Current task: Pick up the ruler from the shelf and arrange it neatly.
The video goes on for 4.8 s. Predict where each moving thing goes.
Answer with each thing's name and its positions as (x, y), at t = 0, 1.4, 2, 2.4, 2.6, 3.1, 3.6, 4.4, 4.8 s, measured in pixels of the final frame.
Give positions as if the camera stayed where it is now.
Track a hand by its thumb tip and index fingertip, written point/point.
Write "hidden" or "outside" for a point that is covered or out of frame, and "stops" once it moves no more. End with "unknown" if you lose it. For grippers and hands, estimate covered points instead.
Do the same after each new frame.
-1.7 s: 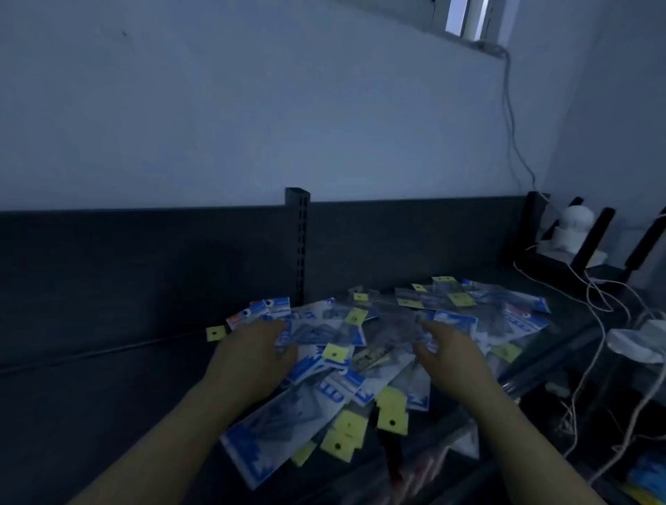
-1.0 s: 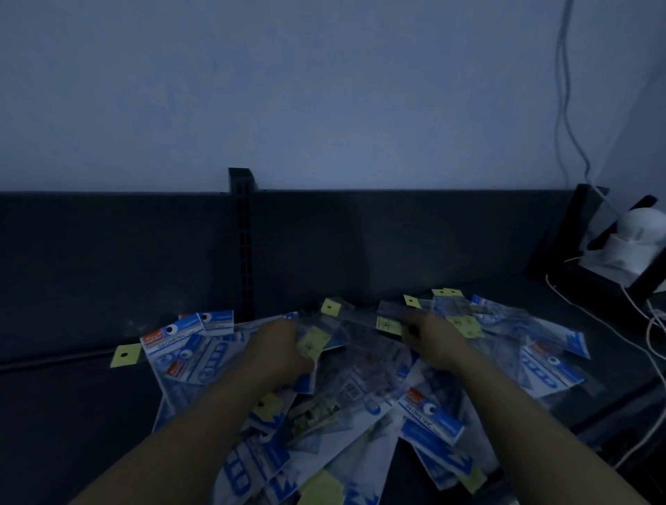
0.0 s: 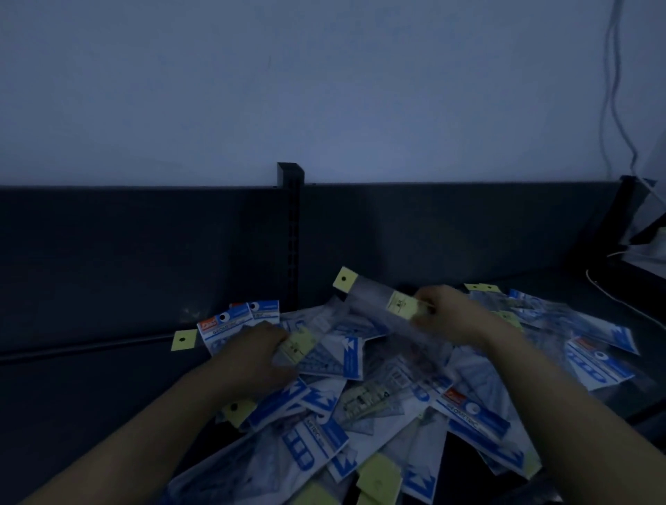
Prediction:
clear packaged rulers with yellow tags: (296, 348) (363, 357) (364, 350) (350, 372) (311, 388) outside hidden hidden hidden
clear packaged rulers with yellow tags: (404, 307) (424, 338) (448, 326) (442, 344) (391, 350) (52, 462) hidden hidden hidden
left hand: (301, 368)/(292, 347) (383, 372)/(362, 364) (373, 341)/(370, 355) (342, 357)/(356, 369) (304, 370)/(318, 380) outside unknown
right hand: (411, 320)/(414, 317) (404, 360)/(420, 350) (435, 337)/(445, 339) (438, 359)/(442, 380) (375, 354)/(373, 358) (15, 488)/(21, 496) unknown

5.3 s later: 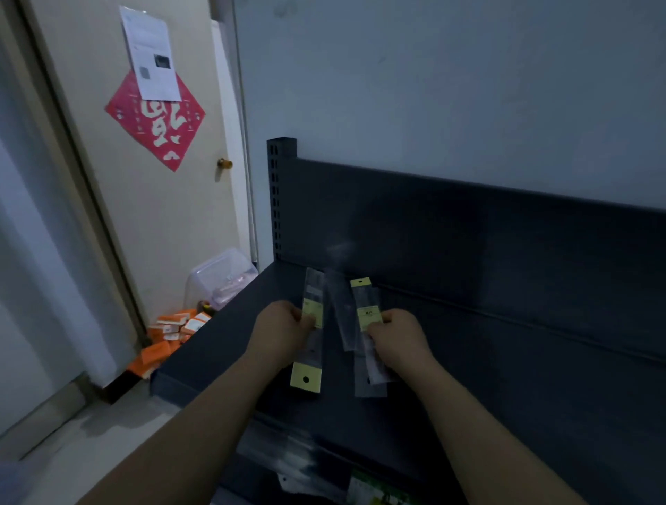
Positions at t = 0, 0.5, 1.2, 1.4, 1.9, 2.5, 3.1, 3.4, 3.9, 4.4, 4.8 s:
clear packaged rulers with yellow tags: (311, 329) (321, 337) (330, 348) stops
left hand: (307, 315)/(296, 335) (333, 313)/(322, 308) (589, 412)/(549, 383) outside outside outside outside outside outside outside outside
right hand: (376, 330)/(374, 337) (390, 317)/(396, 308) (663, 437)/outside outside unknown

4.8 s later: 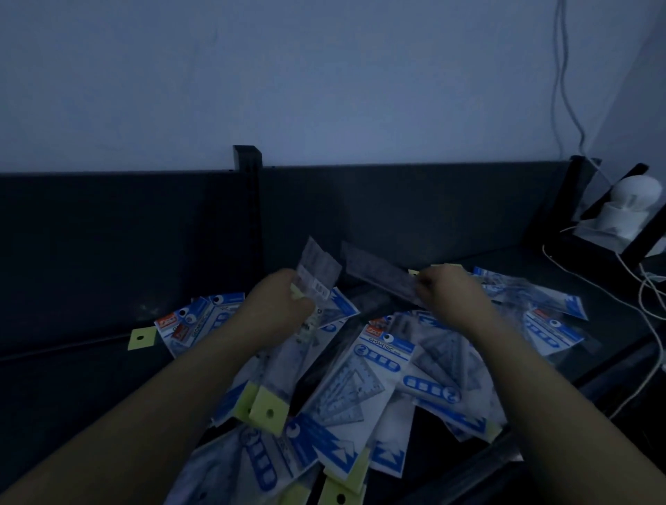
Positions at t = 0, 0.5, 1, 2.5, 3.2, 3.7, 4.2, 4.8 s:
small bunch of clear packaged rulers: (297, 333) (324, 352) (332, 352) (227, 377) hidden hidden hidden hidden
left hand: (309, 293)/(308, 292) (322, 333)/(327, 336) (327, 348)/(328, 349) (219, 348)/(231, 345) outside unknown
right hand: (420, 282)/(424, 294) (433, 328)/(448, 347) (439, 336)/(441, 353) (258, 349)/(261, 322) outside unknown

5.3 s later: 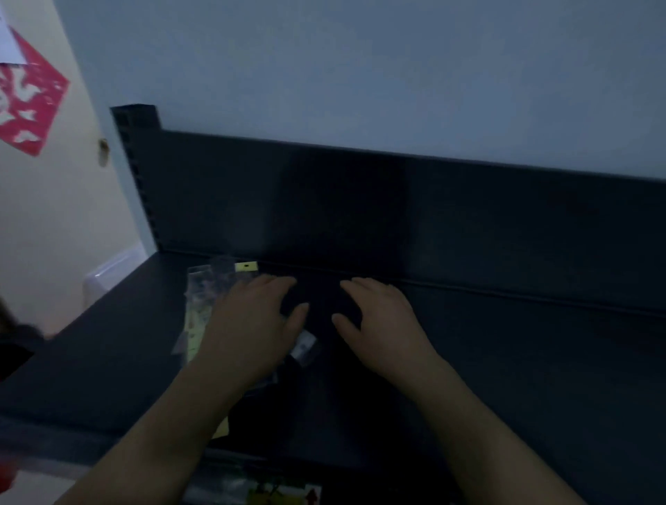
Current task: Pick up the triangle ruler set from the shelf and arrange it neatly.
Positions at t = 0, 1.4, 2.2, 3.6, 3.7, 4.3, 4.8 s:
left hand: (308, 303)/(293, 281) outside outside outside outside outside outside
right hand: (332, 308)/(339, 274) outside outside outside outside outside outside

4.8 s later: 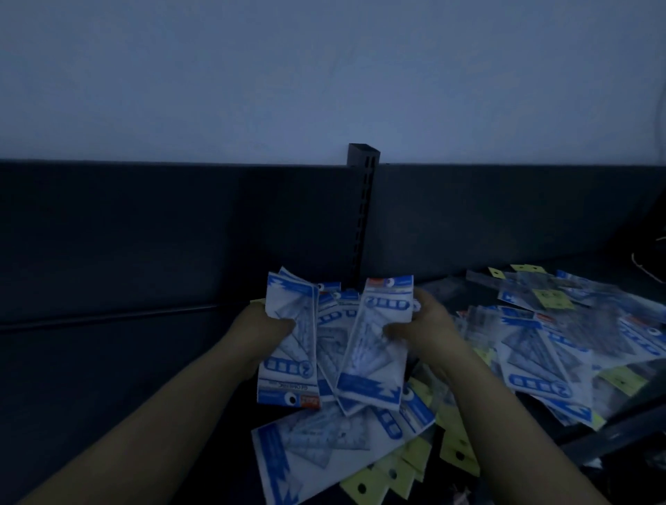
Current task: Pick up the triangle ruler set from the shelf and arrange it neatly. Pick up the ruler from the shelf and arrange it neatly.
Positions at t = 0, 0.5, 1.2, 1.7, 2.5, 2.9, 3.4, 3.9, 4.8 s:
blue and white triangle ruler set packs: (333, 342) (341, 347) (328, 333) (137, 392) outside outside outside stops
large bundle of yellow-tagged rulers: hidden hidden hidden hidden hidden hidden (421, 410) (421, 410) (426, 380)
left hand: (296, 323)/(296, 319) (316, 319)/(318, 312) (295, 304)/(297, 294) (75, 380)/(74, 375) outside outside (81, 398)/(109, 356) (360, 372)/(354, 355) (430, 324)/(420, 330)
right hand: (382, 330)/(390, 295) (363, 340)/(369, 313) (355, 318)/(359, 293) (177, 359)/(173, 330) (7, 377)/(17, 346) outside (148, 401)/(185, 346) (418, 391)/(429, 362) (484, 360)/(487, 337)

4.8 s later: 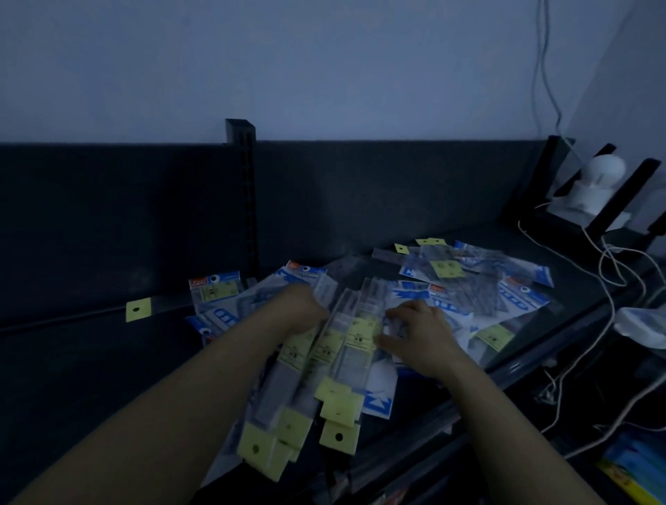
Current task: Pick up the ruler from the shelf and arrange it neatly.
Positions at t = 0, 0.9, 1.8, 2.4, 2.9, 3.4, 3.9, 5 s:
large bundle of yellow-tagged rulers: (317, 364) (340, 357) (357, 318) (363, 324) (355, 323) (313, 334) (149, 436) hidden
left hand: (325, 306)/(316, 314) (377, 336)/(345, 301) (372, 282)/(357, 277) (370, 295)/(359, 284) (344, 283)/(354, 283) (295, 288)/(302, 290) (110, 366)/(114, 394) unknown
right hand: (375, 336)/(383, 312) (415, 316)/(407, 320) (461, 287)/(462, 286) (406, 304)/(406, 309) (378, 295)/(386, 284) (333, 303)/(338, 279) (172, 364)/(163, 347) unknown

